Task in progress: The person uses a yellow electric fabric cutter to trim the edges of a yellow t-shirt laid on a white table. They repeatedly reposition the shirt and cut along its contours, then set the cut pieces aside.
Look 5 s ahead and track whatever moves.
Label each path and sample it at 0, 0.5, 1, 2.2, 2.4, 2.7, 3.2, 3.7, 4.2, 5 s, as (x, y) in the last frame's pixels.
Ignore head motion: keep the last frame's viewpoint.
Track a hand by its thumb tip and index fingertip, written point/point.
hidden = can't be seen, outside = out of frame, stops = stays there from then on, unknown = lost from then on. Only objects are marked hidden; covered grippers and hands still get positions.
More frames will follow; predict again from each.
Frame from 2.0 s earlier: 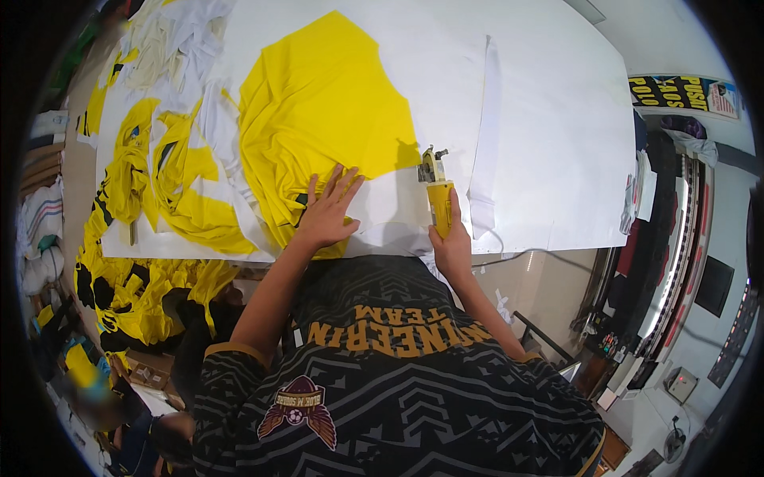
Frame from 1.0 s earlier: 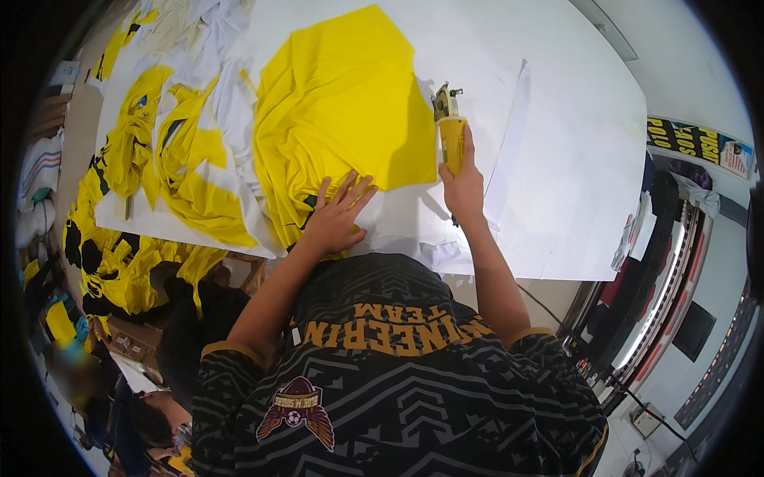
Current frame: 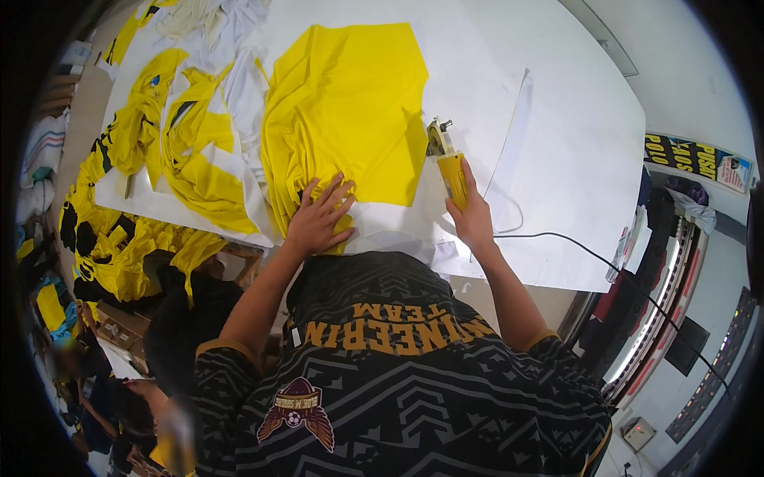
yellow electric fabric cutter: (449, 166) (439, 141) (436, 119) (430, 149) (433, 140) (433, 135) (433, 106) (436, 72) (469, 42) (485, 47)
plain yellow shirt panel: (344, 124) (345, 123) (342, 119) (338, 125) (339, 126) (338, 124) (339, 124) (335, 124) (331, 124) (320, 114)
long white fabric strip: (512, 149) (512, 149) (512, 149) (512, 149) (512, 149) (512, 149) (512, 149) (512, 149) (512, 149) (530, 175)
left hand: (353, 230)/(350, 199) (357, 230)/(356, 200) (376, 171)/(369, 142) (344, 191)/(349, 139) stops
right hand: (449, 202)/(466, 159) (434, 176)/(461, 135) (428, 151)/(460, 114) (420, 184)/(453, 146) (422, 177)/(455, 140) (423, 171)/(456, 134) (426, 141)/(458, 104) (431, 108)/(459, 70) (467, 67)/(482, 42) (474, 214)/(491, 192)

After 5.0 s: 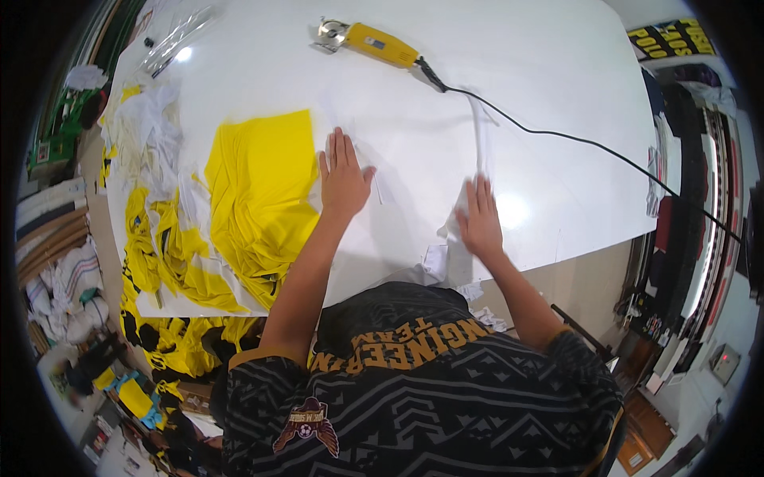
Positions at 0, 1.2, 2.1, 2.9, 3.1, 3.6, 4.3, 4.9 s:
yellow electric fabric cutter: (372, 43) (372, 43) (372, 43) (518, 110) (576, 176) (587, 209) (593, 210) (587, 199)
plain yellow shirt panel: (263, 191) (389, 231) (144, 247) stops
yellow shirt panel with blue logo and dark stripes: (189, 256) (189, 256) (205, 237) (262, 195) (330, 197) (354, 43) (284, 75) (311, 112)
yellow and white sleeve fabric: hidden hidden hidden (406, 158) (434, 161) (457, 125) (446, 42) (475, 94)
left hand: (372, 171)/(350, 139) (393, 233)/(380, 201) (228, 219)/(202, 217) (287, 205)/(271, 185) (400, 247)/(416, 222) (358, 23)/(337, 6) (249, 196)/(223, 162) (292, 244)/(256, 198)
right hand: (457, 212)/(465, 183) (419, 235)/(416, 211) (416, 54)/(430, 18) (518, 134)/(536, 131) (561, 188)/(574, 197) (570, 217)/(584, 227) (502, 155)/(498, 132) (570, 197)/(582, 206)

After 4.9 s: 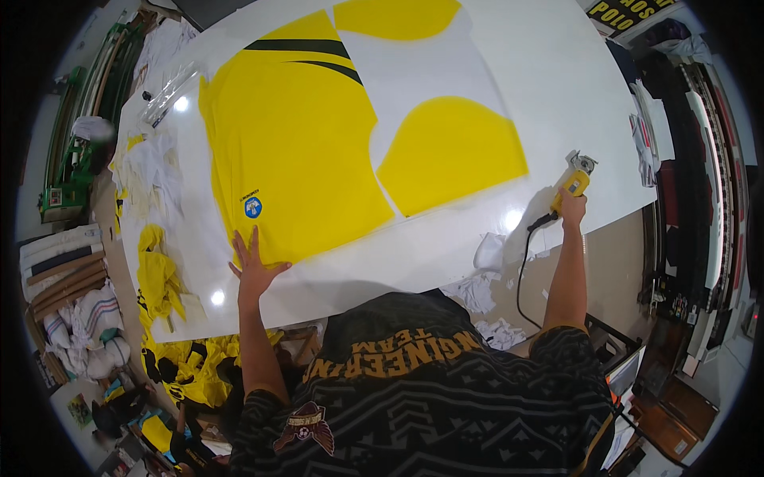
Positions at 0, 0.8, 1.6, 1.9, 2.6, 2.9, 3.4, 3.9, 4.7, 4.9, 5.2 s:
yellow electric fabric cutter: (574, 182) (460, 271) (422, 243) (420, 236) (412, 223) (409, 214) (397, 192) (387, 160) (405, 125) (406, 130) (382, 177)
yellow shirt panel with blue logo and dark stripes: (296, 145) (295, 158) hidden hidden (296, 160) (295, 159) (290, 157) (293, 154) (293, 152) (289, 155) (283, 168)
left hand: (290, 267)/(254, 227) (358, 265)/(354, 236) unknown
right hand: (559, 185)/(574, 193) (463, 294)/(482, 259) (440, 266)/(449, 219) (438, 259)/(448, 211) (431, 247)/(444, 197) (432, 238)/(441, 189) (422, 220)/(434, 170) (409, 189)/(426, 146) (407, 138)/(450, 115) (409, 151)/(449, 120) (403, 203)/(424, 156)

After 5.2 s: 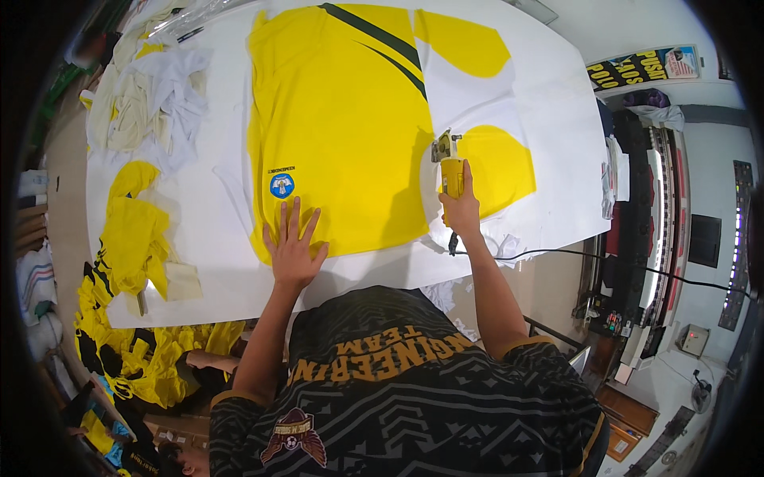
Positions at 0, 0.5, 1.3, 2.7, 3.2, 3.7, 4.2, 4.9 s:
yellow electric fabric cutter: (451, 169) (447, 147) (440, 92) (424, 15) (528, 79) (599, 164) (511, 199) (458, 284)
yellow shirt panel with blue logo and dark stripes: (341, 134) (339, 133) (339, 138) (331, 133) (294, 150) (391, 99) (391, 106) (348, 162)
yellow and white sleeve fabric: (480, 113) (480, 113) (480, 113) (480, 113) (486, 161) (533, 171) (540, 172) (540, 172)
left hand: (324, 246)/(316, 210) (342, 227)/(327, 197) (346, 237)/(329, 208) (341, 255)/(325, 230) (239, 208)/(219, 191) (393, 166)/(426, 125) (334, 176)/(317, 118) (332, 90)/(329, 59)
right hand: (444, 196)/(468, 160) (441, 176)/(463, 139) (436, 115)/(456, 84) (418, 40)/(417, 20) (520, 89)/(532, 83) (590, 172)/(598, 170) (501, 219)/(513, 203) (444, 309)/(466, 288)

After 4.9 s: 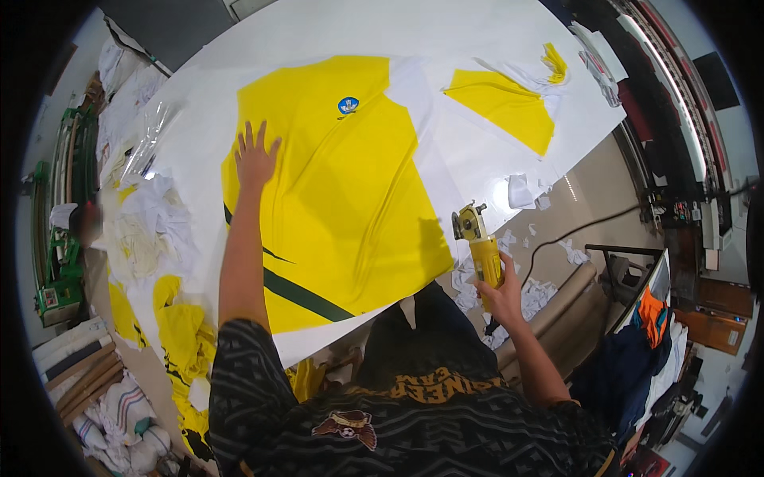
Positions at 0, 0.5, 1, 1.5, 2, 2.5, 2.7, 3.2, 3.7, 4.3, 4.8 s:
yellow electric fabric cutter: (482, 253) (472, 284) (459, 273) (448, 254) (439, 238) (411, 200) (397, 181) (353, 133) (311, 86) (322, 77) (417, 214)
yellow shirt panel with blue logo and dark stripes: (331, 191) (285, 191) (286, 210) (292, 217) (290, 217) (288, 217) (287, 214) (285, 208) (285, 210) (263, 234) (270, 240)
left hand: (281, 141)/(263, 118) (266, 187)/(242, 168) (328, 301)/(284, 264) (330, 301)/(286, 263) unknown
right hand: (478, 284)/(494, 252) (472, 313)/(489, 281) (465, 300)/(474, 260) (455, 284)/(463, 239) (447, 268)/(452, 221) (423, 229)/(425, 182) (409, 210)/(410, 163) (365, 159)/(366, 117) (319, 106)/(322, 74) (319, 97)/(333, 68) (434, 238)/(425, 191)

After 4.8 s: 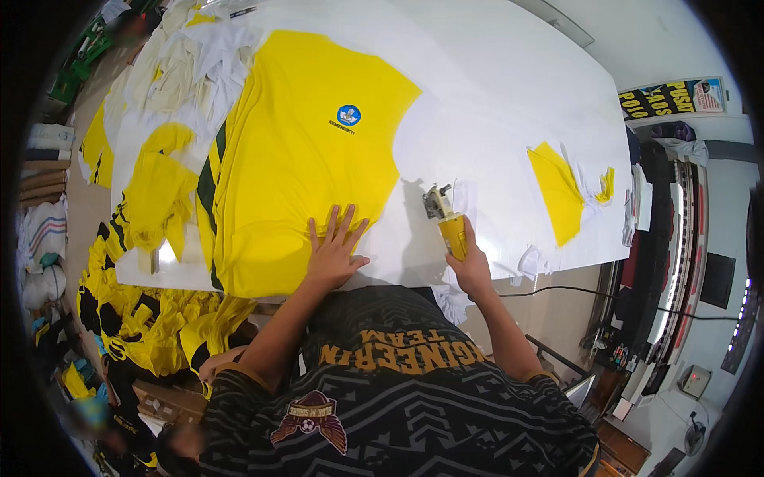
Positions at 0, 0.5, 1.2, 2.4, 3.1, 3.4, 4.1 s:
yellow electric fabric cutter: (449, 227) (427, 211) (421, 188) (440, 131) (441, 152) (458, 253) (442, 190)
yellow shirt panel with blue logo and dark stripes: (307, 161) (304, 172) (305, 171) (310, 172) (300, 164) (302, 178) (294, 178)
left hand: (367, 261)/(365, 219) (368, 266)/(370, 231) (374, 264)/(376, 229) (381, 267)/(382, 232) (365, 268)/(361, 235) (344, 284)/(330, 265) (369, 235)/(359, 207)
right hand: (450, 255)/(468, 214) (428, 241)/(446, 196) (416, 219)/(441, 179) (421, 149)/(459, 133) (429, 178)/(460, 149) (455, 282)/(477, 243) (446, 220)/(461, 177)

